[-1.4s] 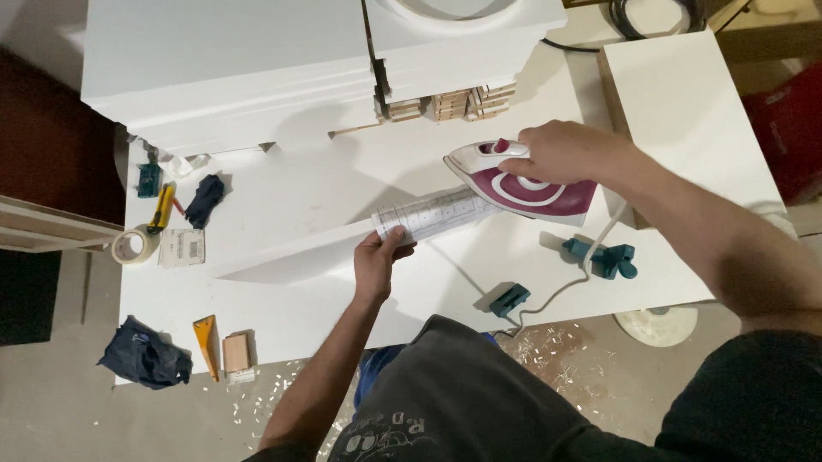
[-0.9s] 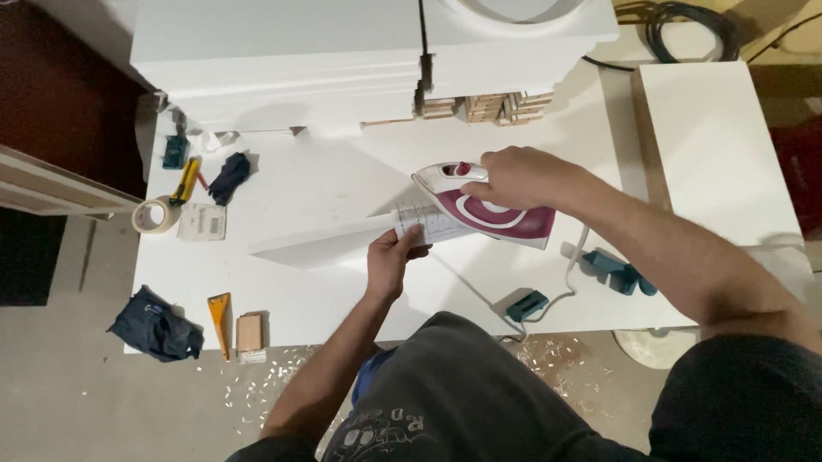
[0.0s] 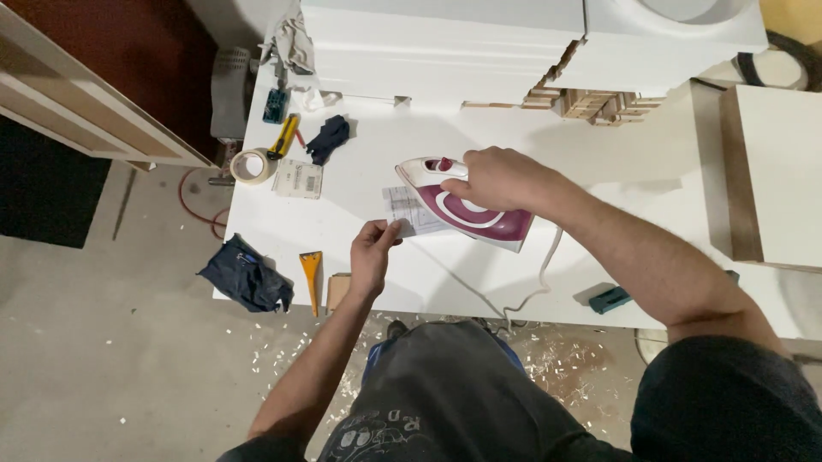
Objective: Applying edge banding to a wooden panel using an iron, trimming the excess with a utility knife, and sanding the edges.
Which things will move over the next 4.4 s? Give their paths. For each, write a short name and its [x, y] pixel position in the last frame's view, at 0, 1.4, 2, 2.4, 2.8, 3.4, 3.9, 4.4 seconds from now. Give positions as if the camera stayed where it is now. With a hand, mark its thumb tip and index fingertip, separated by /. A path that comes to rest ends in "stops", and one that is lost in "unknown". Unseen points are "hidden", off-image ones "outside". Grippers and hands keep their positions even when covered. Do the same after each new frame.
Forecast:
purple and white clothes iron: [467, 203] [746, 212] [711, 183] [687, 196] stops
folded printed paper sheet: [414, 212] [317, 189] [348, 165] stops
white laminated panel: [546, 225] [546, 225] [546, 225] [546, 225] [546, 225] [502, 205] [508, 207] [522, 211]
small wooden block: [338, 291] [338, 291] [348, 288] [382, 267] [625, 250] [682, 170] [558, 187] [415, 192]
left hand: [397, 224]/[396, 228] [279, 219]/[279, 228] [351, 278]/[340, 274] [397, 275]/[385, 263] [618, 270]/[610, 232] [415, 218]/[384, 193] [431, 220]/[406, 211] [435, 213]/[412, 212]
right hand: [444, 183]/[476, 178] [733, 225]/[779, 236] [681, 208]/[688, 220] [654, 228]/[664, 234] [616, 279]/[595, 232] [678, 194]/[674, 170] [553, 209]/[557, 188] [413, 215]/[415, 190]

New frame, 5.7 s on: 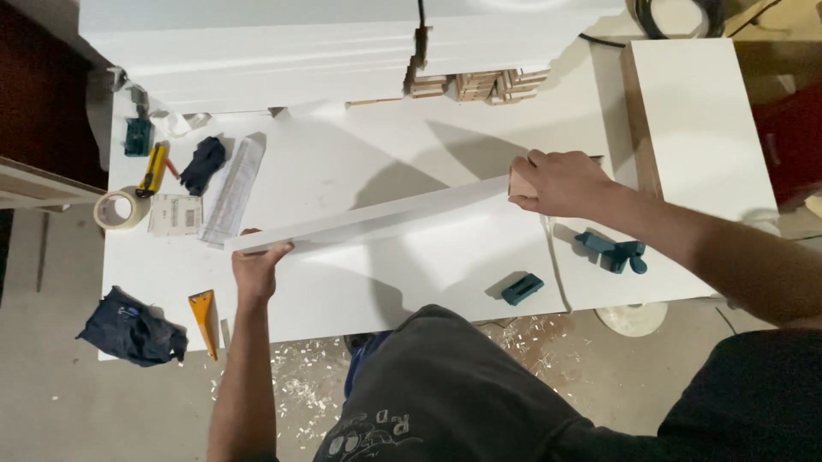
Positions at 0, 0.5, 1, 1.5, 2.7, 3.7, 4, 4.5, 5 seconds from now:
white laminated panel: [392, 219] [394, 215] [386, 217] [413, 227] [389, 216] [395, 216] [390, 215] [400, 214] [424, 210]
small wooden block: [521, 181] [549, 168] [428, 197] [262, 238] [543, 168] [529, 250] stops
teal end cutter with plunger handle: [613, 252] [613, 252] [613, 252] [613, 252] [613, 252] [613, 252] [622, 247] [600, 138] [252, 281]
left hand: [296, 247]/[271, 240] [294, 246]/[266, 240] [303, 246]/[276, 240] [309, 244]/[288, 236] [297, 249]/[269, 235] [304, 244]/[275, 230] [296, 245]/[270, 229] [298, 245]/[279, 228] [275, 248]/[267, 243]
right hand: [517, 202]/[521, 166] [547, 195]/[553, 161] [430, 218]/[426, 188] [263, 260]/[265, 225] [537, 190]/[542, 161] [591, 238]/[577, 258] [607, 230]/[606, 246] [552, 180]/[585, 151] [293, 281]/[283, 258]

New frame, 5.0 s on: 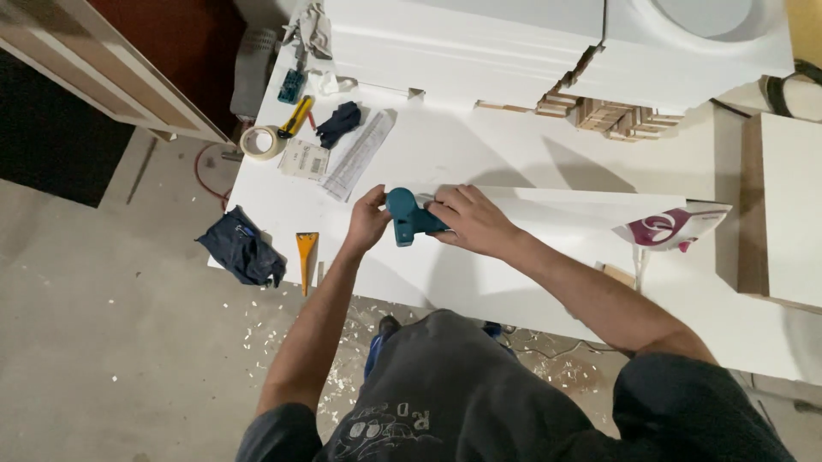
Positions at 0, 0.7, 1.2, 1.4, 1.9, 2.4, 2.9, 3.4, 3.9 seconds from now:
white laminated panel: [539, 208] [531, 209] [530, 202] [532, 199] [537, 199] [536, 204] [514, 205] [535, 202] [545, 201]
teal end cutter with plunger handle: [411, 216] [391, 189] [396, 184] [393, 181] [390, 183] [344, 286] [426, 274] [641, 145] [671, 164]
left hand: [401, 205]/[394, 199] [403, 210]/[399, 190] [392, 206]/[393, 194] [369, 164]/[382, 180] [394, 177]/[378, 179] [335, 274]/[355, 240] [437, 290]/[439, 278] [630, 167]/[605, 160] [662, 181]/[630, 179]
right hand: [430, 231]/[431, 207] [411, 207]/[410, 184] [417, 203]/[428, 185] [414, 203]/[426, 184] [412, 204]/[425, 187] [425, 201]/[427, 186] [569, 204]/[576, 189] [638, 207]/[649, 203] [633, 205]/[647, 208]

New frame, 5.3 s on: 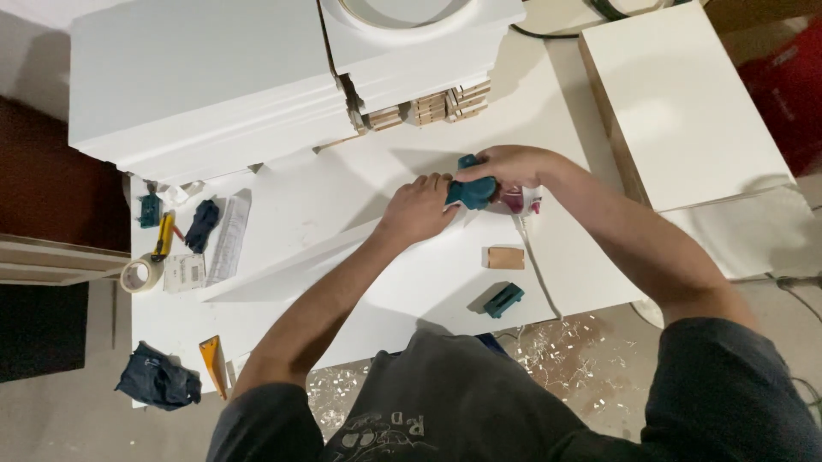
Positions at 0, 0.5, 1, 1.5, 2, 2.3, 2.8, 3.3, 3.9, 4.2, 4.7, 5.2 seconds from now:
white laminated panel: [344, 249] [343, 252] [360, 244] [367, 243] [378, 298] [366, 316] [387, 315] stops
teal end cutter with plunger handle: [470, 187] [590, 244] [594, 251] [599, 252] [599, 252] [599, 252] [599, 252] [599, 252] [599, 252] hidden hidden hidden
small teal rectangular edge trimmer: [502, 300] [502, 300] [502, 300] [502, 300] [502, 300] [502, 300] [502, 300] [502, 300] [502, 329] [430, 402] [288, 423] [291, 413]
left hand: [457, 209]/[446, 176] [458, 215]/[448, 163] [381, 235]/[379, 209] [265, 284]/[262, 262] [290, 352]/[290, 349] [297, 409]/[285, 374] [270, 356]/[261, 329] [368, 336]/[374, 305] [368, 336]/[373, 305] [368, 340]/[370, 310] stops
right hand: [459, 174]/[468, 172] [595, 234]/[571, 224] [607, 247]/[619, 250] [494, 287]/[494, 267] [433, 306]/[422, 303] [423, 338]/[430, 346] [425, 352]/[432, 355] [517, 300]/[530, 296] [500, 329]/[534, 324] [432, 398]/[454, 394] [294, 417]/[309, 413] [298, 408]/[315, 408]

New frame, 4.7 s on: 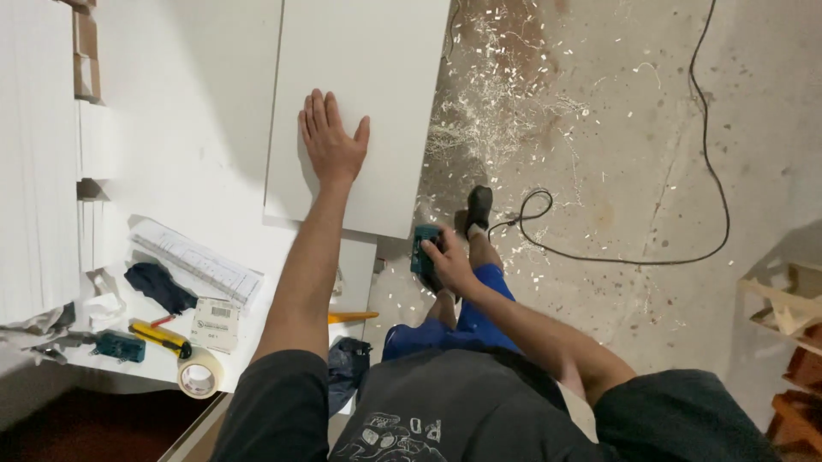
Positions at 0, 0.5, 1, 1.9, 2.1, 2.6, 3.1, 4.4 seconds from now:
small wooden block: outside outside outside outside outside outside outside [448, 112]
small teal rectangular edge trimmer: [425, 250] [415, 240] [428, 162] outside outside outside stops
left hand: [368, 117]/[329, 96] [368, 119]/[335, 94] [375, 122]/[351, 92] [376, 114]/[356, 81] [375, 113]/[358, 85] [373, 115]/[356, 84] [372, 114]/[355, 83] [365, 126]/[351, 104]
right hand: [423, 243]/[426, 227] [413, 230]/[421, 214] [424, 146]/[432, 137] outside outside [498, 1]/outside [457, 85]/[455, 90] [438, 104]/[435, 98]

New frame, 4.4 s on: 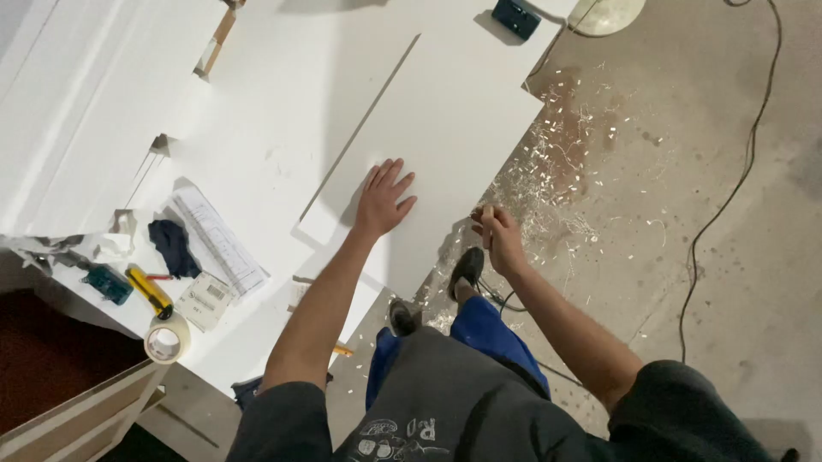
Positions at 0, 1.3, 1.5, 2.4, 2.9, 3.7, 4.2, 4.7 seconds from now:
small wooden block: [487, 221] [362, 369] [368, 372] [455, 331] [426, 292] [455, 243] [504, 172] [557, 102]
sandpaper piece with printed back: [299, 294] [350, 346] [361, 349] [441, 314] [414, 285] [443, 241] [491, 172] [545, 97]
left hand: [415, 198]/[412, 176] [347, 335]/[358, 327] [363, 351]/[366, 336] [387, 292]/[387, 278] [438, 187]/[439, 159] [440, 195]/[438, 165] stops
right hand: [483, 213]/[482, 205] [360, 371]/[361, 348] [361, 376]/[365, 353] [453, 316]/[450, 294] [412, 300]/[422, 289] [443, 254]/[451, 240] [489, 186]/[497, 171] [538, 116]/[540, 104]

